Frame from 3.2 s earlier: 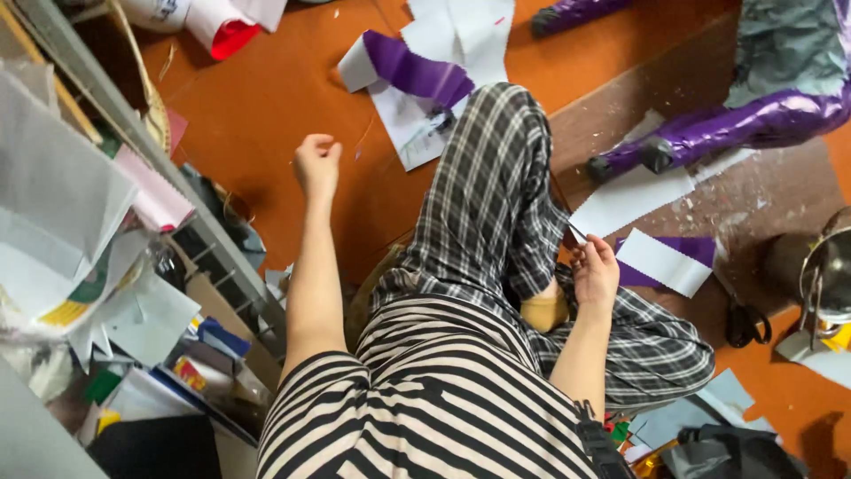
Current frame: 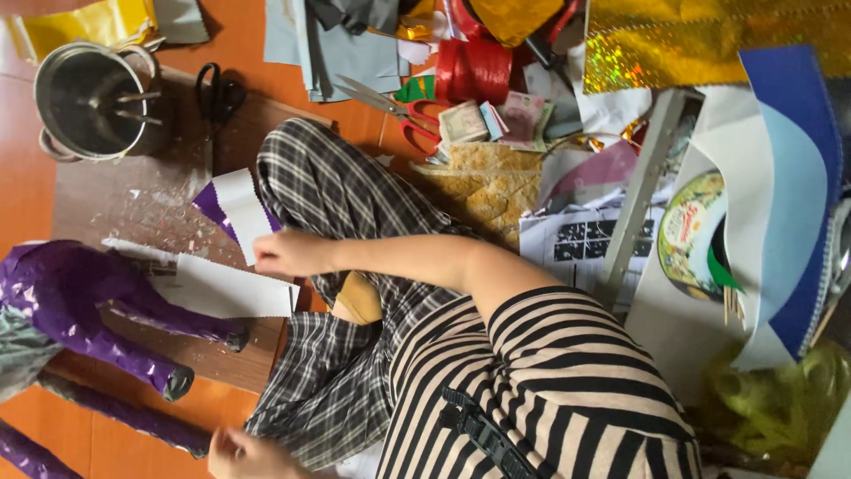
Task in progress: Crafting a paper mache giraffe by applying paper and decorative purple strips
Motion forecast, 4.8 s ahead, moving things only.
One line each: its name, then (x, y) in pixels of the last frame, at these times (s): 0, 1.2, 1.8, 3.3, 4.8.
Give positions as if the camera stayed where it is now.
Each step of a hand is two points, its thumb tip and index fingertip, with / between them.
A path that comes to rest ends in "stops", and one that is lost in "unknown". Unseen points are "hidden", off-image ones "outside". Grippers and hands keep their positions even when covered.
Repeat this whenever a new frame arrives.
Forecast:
printed sheet with black pictures: (592, 250) (592, 250) (454, 240) (327, 264) (370, 281)
printed text sheet: hidden hidden hidden (388, 275) (391, 295)
crumpled white paper scrap: hidden hidden hidden (298, 271) (317, 279)
right hand: (262, 268)/(265, 268) (516, 193)/(514, 194) (397, 152)/(406, 149) (340, 252)/(345, 256) (304, 251)/(321, 244)

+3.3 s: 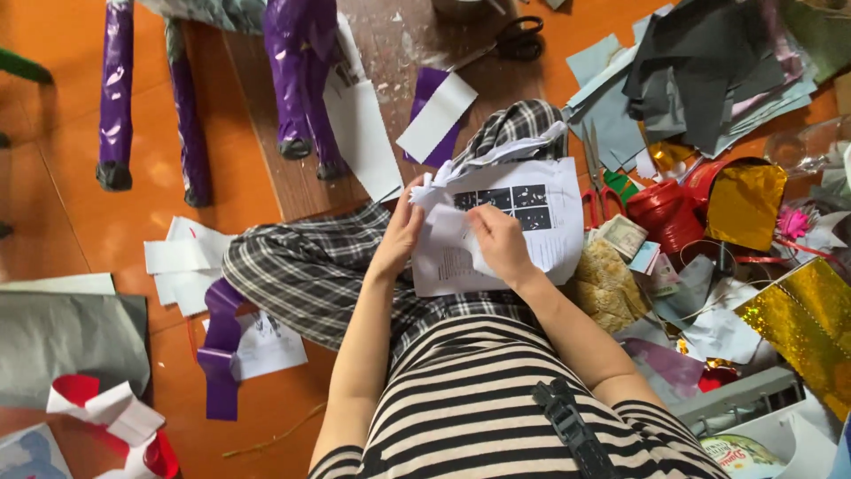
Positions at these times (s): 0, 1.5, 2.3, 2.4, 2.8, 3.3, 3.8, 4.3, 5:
printed sheet with black pictures: (505, 220) (502, 258) (507, 278) (504, 277) (539, 303) (559, 303) (507, 278) (488, 248) (608, 210)
printed text sheet: (445, 259) (434, 272) (460, 275) (463, 276) (443, 274) (414, 272) (385, 253) (176, 345) (262, 432)
crumpled white paper scrap: (432, 190) (442, 211) (447, 207) (450, 212) (452, 256) (590, 147) (471, 244) (536, 183) (611, 113)
left hand: (427, 205)/(422, 183) (452, 234)/(449, 219) (453, 232)/(439, 240) (455, 239)/(441, 241) (448, 268)/(443, 258) (350, 264)/(353, 245) (337, 225)/(343, 223) (112, 441)/(119, 424) outside
right hand: (469, 215)/(464, 220) (467, 189)/(475, 198) (468, 187)/(447, 181) (452, 206)/(432, 184) (459, 264)/(451, 242) (567, 157)/(579, 141) (456, 272)/(450, 196) (477, 209)/(482, 196) (592, 109)/(600, 91)

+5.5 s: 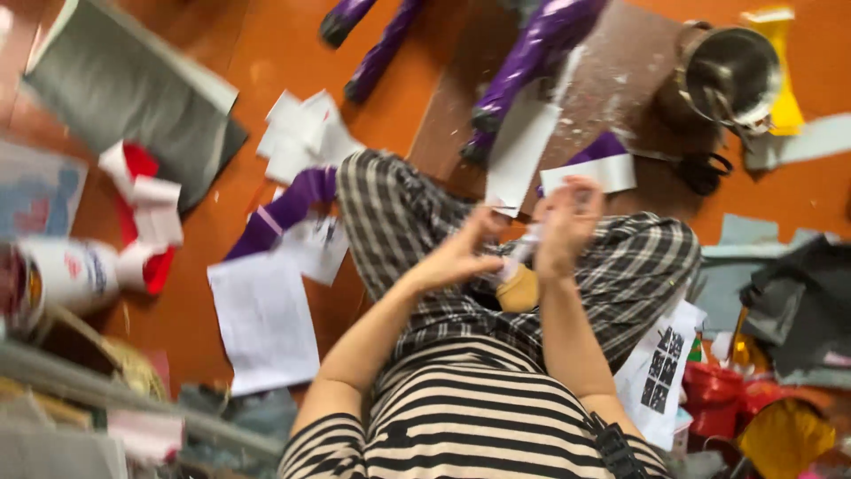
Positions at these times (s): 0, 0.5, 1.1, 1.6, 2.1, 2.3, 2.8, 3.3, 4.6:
purple paper mache giraffe: (545, 33) (545, 33) (545, 33) (545, 33) (545, 33) (545, 33) (545, 33) (545, 33) (515, 65)
crumpled white paper scrap: (539, 233) (479, 218) (490, 214) (485, 217) (472, 214) (439, 178) (410, 159) (403, 159) (434, 215)
left hand: (500, 260)/(495, 210) (475, 187)/(495, 182) (478, 196)/(486, 194) (477, 199)/(484, 195) (485, 203)/(488, 205) (462, 171)/(466, 178) (425, 147)/(421, 146) (414, 139)/(419, 162) (429, 228)/(440, 203)
right hand: (577, 180)/(572, 177) (490, 219)/(489, 212) (483, 222)/(494, 213) (490, 235)/(499, 200) (490, 219)/(489, 221) (498, 206)/(489, 188) (557, 119)/(567, 66) (520, 89)/(508, 57) (575, 215)/(590, 184)

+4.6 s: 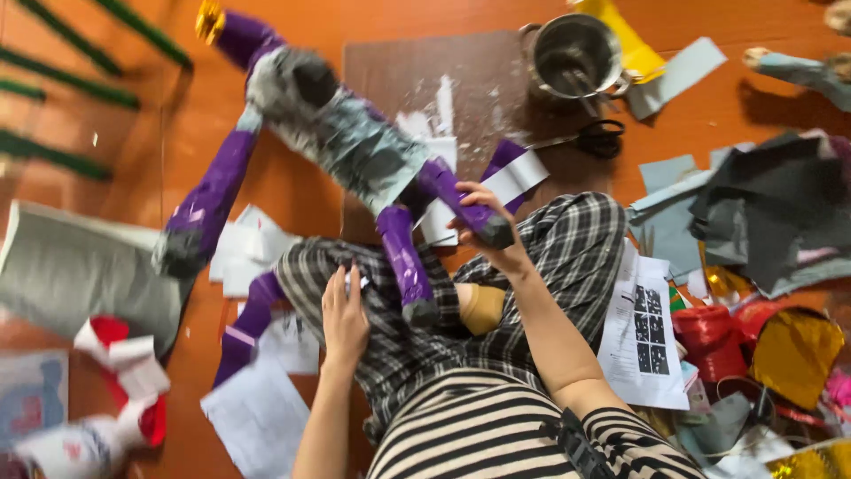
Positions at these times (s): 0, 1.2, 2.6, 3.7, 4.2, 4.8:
purple paper mache giraffe: (348, 137) (329, 140) (329, 136) (301, 72) stops
purple strip with white back: (516, 177) (516, 177) (516, 177) (506, 205) (497, 215) (445, 183)
left hand: (357, 294)/(356, 268) (413, 200)/(411, 197) (402, 175)/(407, 142) (422, 267)/(417, 269) (437, 263)/(441, 231) (439, 226)/(444, 210)
right hand: (457, 236)/(462, 203) (452, 242)/(457, 209) (449, 245)/(454, 208) (499, 196)/(500, 189) (515, 209)/(516, 208) (548, 146)/(552, 141)

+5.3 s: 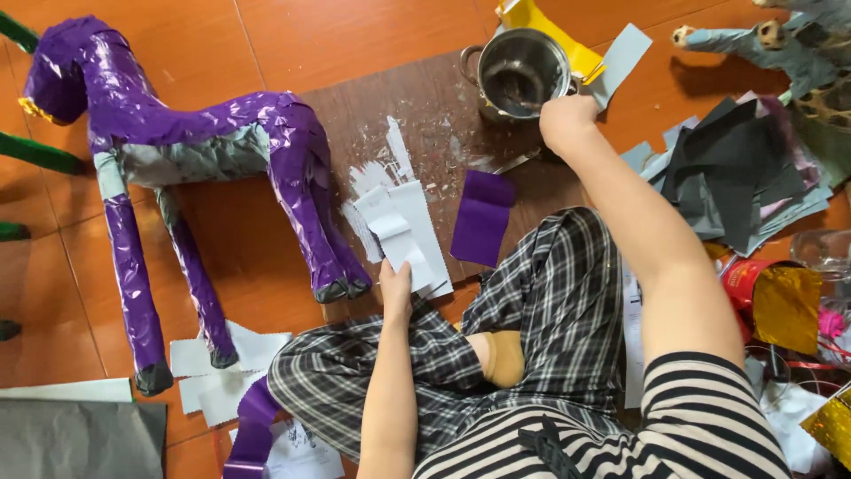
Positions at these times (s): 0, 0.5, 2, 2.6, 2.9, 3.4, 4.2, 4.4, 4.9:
pair of glue sticks: (535, 104) (522, 117) (401, 232) (394, 241) (381, 230) (425, 283) (444, 273) (506, 176) (524, 102)
left hand: (410, 263)/(398, 254) (409, 261)/(399, 256) (405, 266)/(401, 258) (407, 267)/(402, 260) (402, 266)/(399, 259) (389, 256)/(398, 251) (371, 251)/(384, 239) (365, 250)/(370, 236) (374, 251)/(385, 242)
right hand: (554, 117)/(558, 121) (548, 147)/(537, 144) (448, 271)/(432, 257) (436, 269)/(419, 258) (426, 267)/(410, 246) (473, 324)/(454, 301) (488, 304)/(470, 287) (543, 236)/(531, 213) (469, 180)/(464, 174)

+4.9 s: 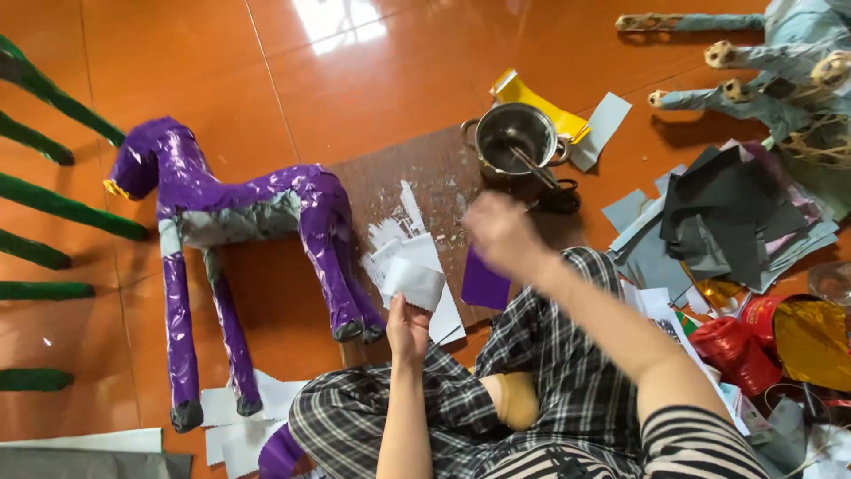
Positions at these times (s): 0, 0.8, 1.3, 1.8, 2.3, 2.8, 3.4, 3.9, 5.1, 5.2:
purple paper mache giraffe: (246, 209) (246, 209) (257, 203) (209, 125) (357, 164) (344, 180) (303, 207) (306, 209) (312, 202) (316, 198)
purple strip with white back: (412, 283) (453, 297) (463, 333) (464, 337) (486, 434) (418, 342) (348, 263) (356, 270) (362, 264) (366, 260)
left hand: (396, 293)/(405, 283) (429, 289)/(439, 289) (360, 281)/(308, 258) (242, 268)/(213, 228) (402, 315)/(354, 283) (398, 330)/(355, 299) (343, 252)/(306, 231) (343, 247)/(311, 224) (352, 242)/(306, 218) (355, 242)/(310, 218)
right hand: (478, 224)/(473, 219) (471, 300)/(467, 304) (474, 323)/(476, 325) (481, 344)/(481, 343) (478, 410)/(484, 414) (426, 292)/(432, 294) (332, 213)/(336, 198) (330, 213)/(338, 188) (353, 233)/(333, 205) (360, 228)/(339, 198)

